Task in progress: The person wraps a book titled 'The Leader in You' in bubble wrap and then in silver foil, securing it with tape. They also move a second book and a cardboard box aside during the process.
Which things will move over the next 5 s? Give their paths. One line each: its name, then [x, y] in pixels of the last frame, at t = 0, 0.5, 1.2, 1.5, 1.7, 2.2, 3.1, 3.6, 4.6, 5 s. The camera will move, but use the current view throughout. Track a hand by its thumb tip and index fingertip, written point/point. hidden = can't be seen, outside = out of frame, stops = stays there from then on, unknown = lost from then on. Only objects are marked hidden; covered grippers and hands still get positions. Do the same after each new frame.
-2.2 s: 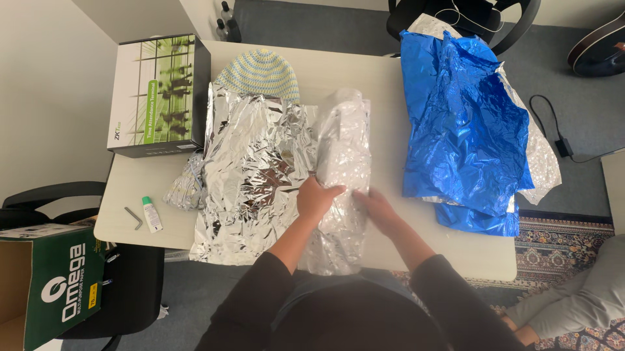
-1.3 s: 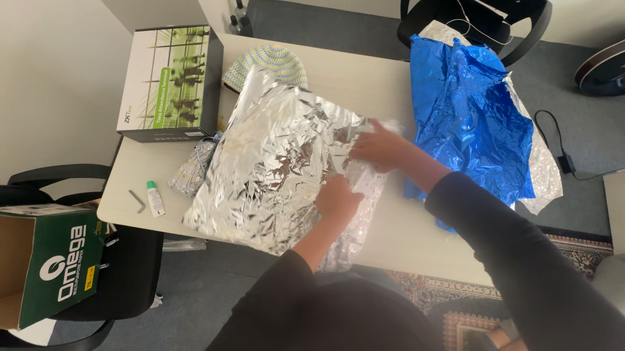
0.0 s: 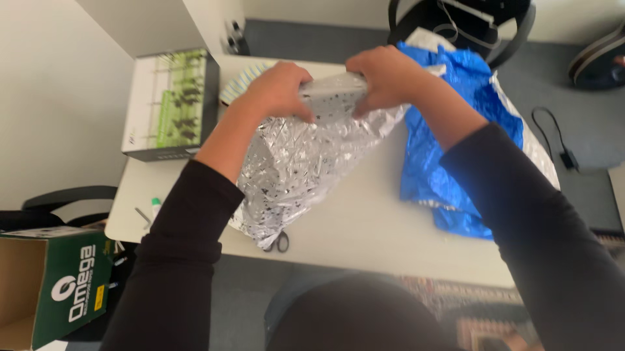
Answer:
silver foil wrapping sheet: [308, 146] [302, 165] [327, 96] [334, 102] [334, 114] [335, 139] [342, 142] stops
stack of books with tan cover: hidden hidden [352, 119] [337, 172] [342, 184] [339, 198] [349, 203] [352, 206] stops
left hand: [307, 123]/[303, 95] [363, 250]/[375, 227] [250, 47]/[276, 49] [239, 90]/[241, 87] [326, 196]/[321, 167] [326, 222]/[332, 208] [330, 239]/[321, 192] [335, 239]/[305, 201] [320, 206]/[311, 190] [324, 213]/[320, 221]
right hand: [360, 117]/[359, 83] [366, 150]/[366, 116] [420, 152]/[420, 123] [386, 192]/[379, 178] [378, 204]/[371, 192] [378, 222]/[374, 214] [373, 202]/[393, 181] [379, 214]/[380, 201] [379, 208]/[384, 202] [389, 209]/[385, 205]

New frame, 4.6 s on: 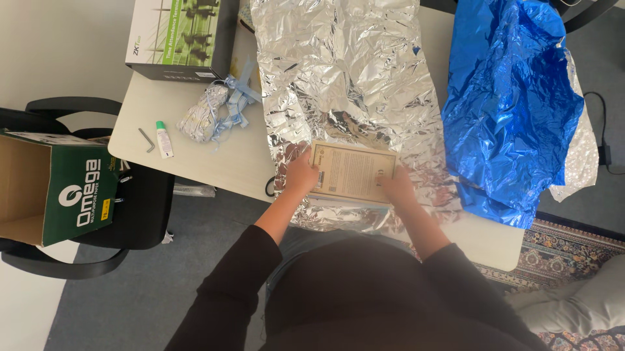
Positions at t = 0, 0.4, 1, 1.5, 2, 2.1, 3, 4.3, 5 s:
stack of books with tan cover: [353, 174] [353, 174] [350, 172] [365, 165] [363, 170] [363, 171] [364, 169] [356, 170] [357, 168]
left hand: [316, 165]/[310, 147] [320, 174]/[314, 180] [329, 170]/[318, 179] [341, 183]/[327, 151] [345, 184]/[330, 160] [345, 185]/[330, 162] [332, 183]/[323, 160] [329, 174]/[319, 174] [318, 222]/[316, 221]
right hand: [379, 177]/[386, 171] [389, 179]/[386, 175] [377, 179]/[383, 171] [381, 180]/[395, 158] [382, 182]/[389, 163] [381, 183]/[389, 162] [389, 182]/[392, 168] [385, 171]/[389, 168] [405, 212]/[402, 211]

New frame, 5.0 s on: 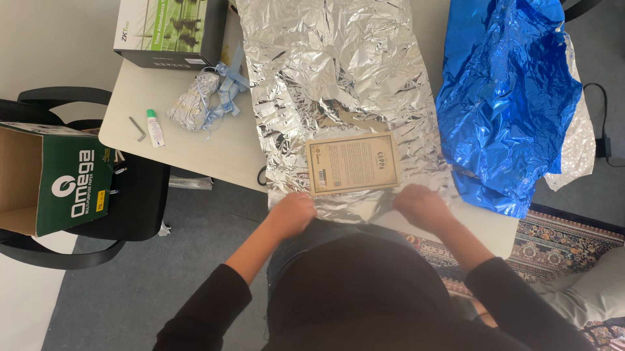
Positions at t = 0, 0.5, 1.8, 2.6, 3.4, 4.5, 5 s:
silver foil wrapping sheet: [342, 98] [339, 86] [338, 88] [338, 96] [344, 98] [347, 97] [379, 109]
left hand: [311, 218]/[309, 217] [306, 176]/[304, 175] [338, 203]/[338, 173] [328, 208]/[320, 178] [299, 172]/[272, 156] [348, 145]/[355, 123] [352, 131]/[348, 132]
right hand: [399, 207]/[397, 206] [398, 172]/[397, 170] [368, 194]/[368, 161] [352, 200]/[350, 165] [340, 201]/[335, 167] [331, 194]/[335, 163] [328, 195]/[344, 144]

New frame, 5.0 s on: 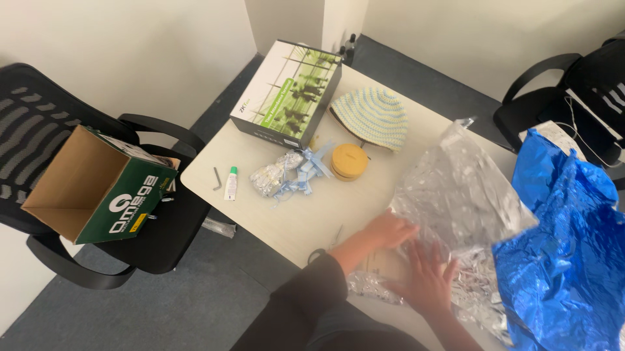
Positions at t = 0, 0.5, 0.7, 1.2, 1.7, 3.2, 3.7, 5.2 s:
white and green ZKTeco box: [287, 93] [285, 97] [286, 94] [265, 42] [274, 96] stops
left hand: [417, 227]/[408, 225] [274, 121]/[271, 136] [274, 114]/[274, 127] [227, 78]/[245, 97] [260, 126]/[248, 143] [392, 284]/[399, 249] [372, 238]/[360, 209] [406, 281]/[415, 255]
right hand: [384, 284]/[413, 241] [388, 286]/[414, 245] [388, 286]/[414, 245] [388, 285]/[413, 241] [398, 278]/[423, 236] [391, 268]/[414, 234] [394, 273]/[423, 242] unknown

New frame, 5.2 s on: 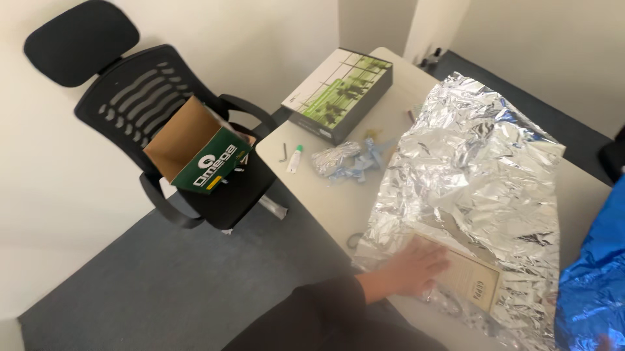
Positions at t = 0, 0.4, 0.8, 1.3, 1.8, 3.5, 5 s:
silver foil wrapping sheet: [469, 200] [469, 200] [469, 200] [469, 200] [469, 200] [508, 242] [451, 280]
blue foil wrapping sheets: [598, 283] [613, 288] outside outside outside [611, 252] [611, 252]
black-handled scissors: [355, 240] [355, 240] [355, 240] [355, 240] [355, 240] [355, 240] [351, 192]
left hand: [431, 285]/[446, 261] [439, 269]/[451, 246] [505, 291]/[525, 267] outside/[618, 225] outside [457, 285]/[470, 276] [355, 222]/[360, 206]

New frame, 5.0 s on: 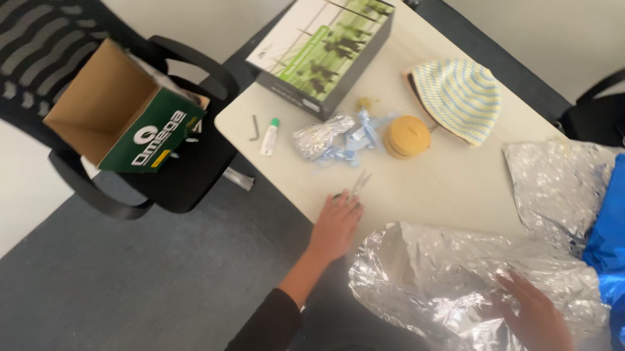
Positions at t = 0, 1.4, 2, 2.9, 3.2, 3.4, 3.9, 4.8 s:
green Omega cardboard box: [122, 109] [122, 109] [122, 109] [56, 59] [22, 18] outside outside [113, 103]
black-handled scissors: [353, 192] [293, 179] hidden hidden hidden hidden hidden hidden
left hand: [355, 224]/[361, 206] [114, 230]/[96, 213] [76, 158]/[62, 147] outside outside outside outside [89, 145]/[77, 139]
right hand: [497, 300]/[499, 275] [227, 193]/[218, 178] [135, 107]/[127, 90] [82, 11]/[105, 24] outside outside outside [178, 100]/[183, 96]

